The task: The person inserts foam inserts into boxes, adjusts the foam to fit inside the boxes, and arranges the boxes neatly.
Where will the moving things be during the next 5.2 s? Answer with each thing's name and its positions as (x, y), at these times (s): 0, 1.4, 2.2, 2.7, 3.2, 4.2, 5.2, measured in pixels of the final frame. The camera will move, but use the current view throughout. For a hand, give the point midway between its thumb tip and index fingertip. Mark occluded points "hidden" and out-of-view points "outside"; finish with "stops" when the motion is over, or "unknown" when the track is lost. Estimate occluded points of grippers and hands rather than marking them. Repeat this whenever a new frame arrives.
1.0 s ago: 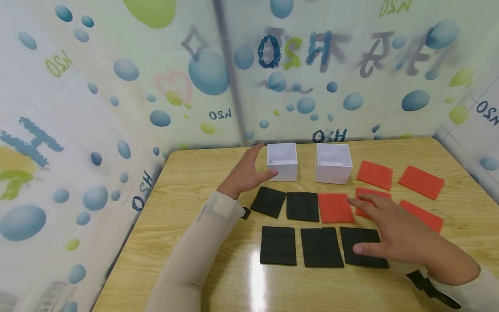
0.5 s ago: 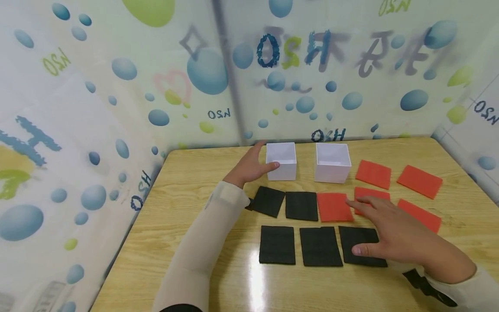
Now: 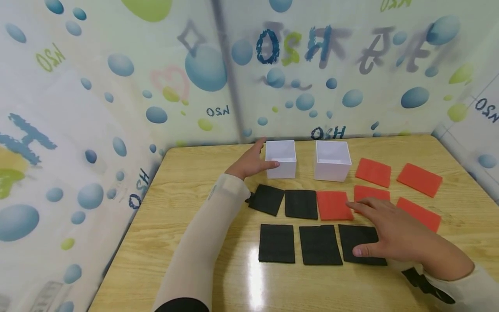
black foam square: (362, 244) (362, 244) (363, 244) (363, 238) (361, 228) (349, 194) (321, 158)
right hand: (343, 228) (363, 248) (367, 250) (367, 241) (366, 228) (356, 194) (327, 157)

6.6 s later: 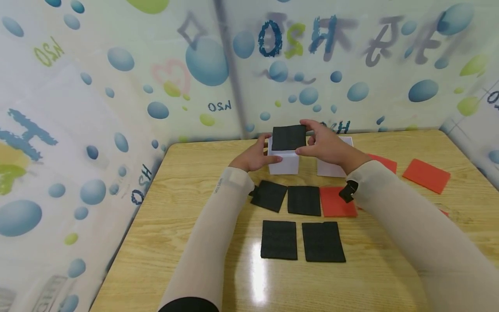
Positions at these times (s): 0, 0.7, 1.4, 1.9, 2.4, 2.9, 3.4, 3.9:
black foam square: (288, 138) (283, 143) (284, 144) (282, 144) (281, 145) (281, 144) (276, 147) (274, 147)
right hand: (293, 135) (288, 140) (289, 143) (284, 149) (280, 155) (281, 160) (275, 157) (275, 160)

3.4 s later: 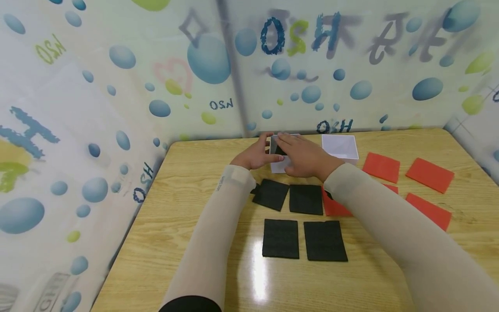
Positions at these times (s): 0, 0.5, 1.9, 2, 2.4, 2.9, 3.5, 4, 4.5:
right hand: (276, 155) (277, 159) (278, 154) (280, 154) (292, 157) (313, 179) (321, 214) (327, 234) (329, 242)

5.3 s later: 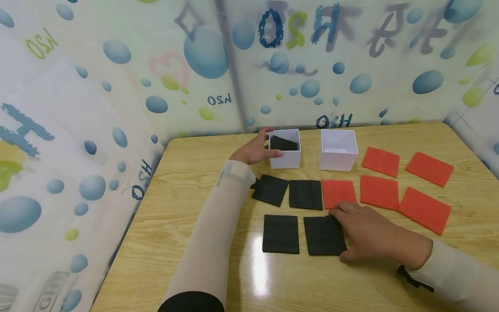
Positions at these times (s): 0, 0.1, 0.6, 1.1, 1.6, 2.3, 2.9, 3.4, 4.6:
black foam square: (325, 236) (325, 236) (325, 230) (322, 220) (319, 205) (308, 182) (296, 155) (287, 141) (284, 138)
right hand: (327, 237) (327, 237) (329, 229) (327, 219) (324, 203) (314, 180) (302, 152) (292, 138) (289, 135)

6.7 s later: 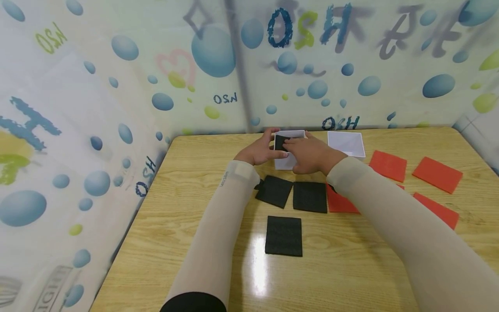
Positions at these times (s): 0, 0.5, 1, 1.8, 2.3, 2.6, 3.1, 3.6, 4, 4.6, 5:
right hand: (284, 157) (283, 155) (287, 161) (291, 206) (290, 234) (290, 238) (290, 238) (291, 238) (291, 234) (293, 228) (296, 223)

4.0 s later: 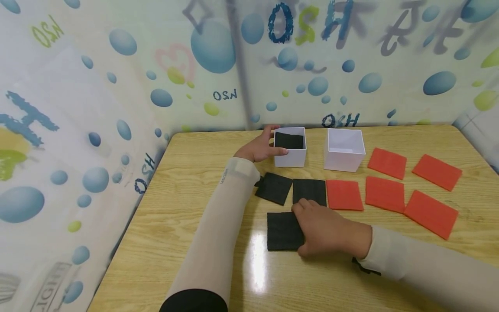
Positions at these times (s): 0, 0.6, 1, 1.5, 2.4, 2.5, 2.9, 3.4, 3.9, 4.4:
black foam square: (286, 231) (287, 230) (288, 225) (295, 204) (291, 164) (289, 161) (289, 153) (289, 140) stops
right hand: (291, 231) (292, 226) (295, 220) (301, 201) (297, 162) (295, 159) (295, 151) (295, 139) (296, 133) (297, 133)

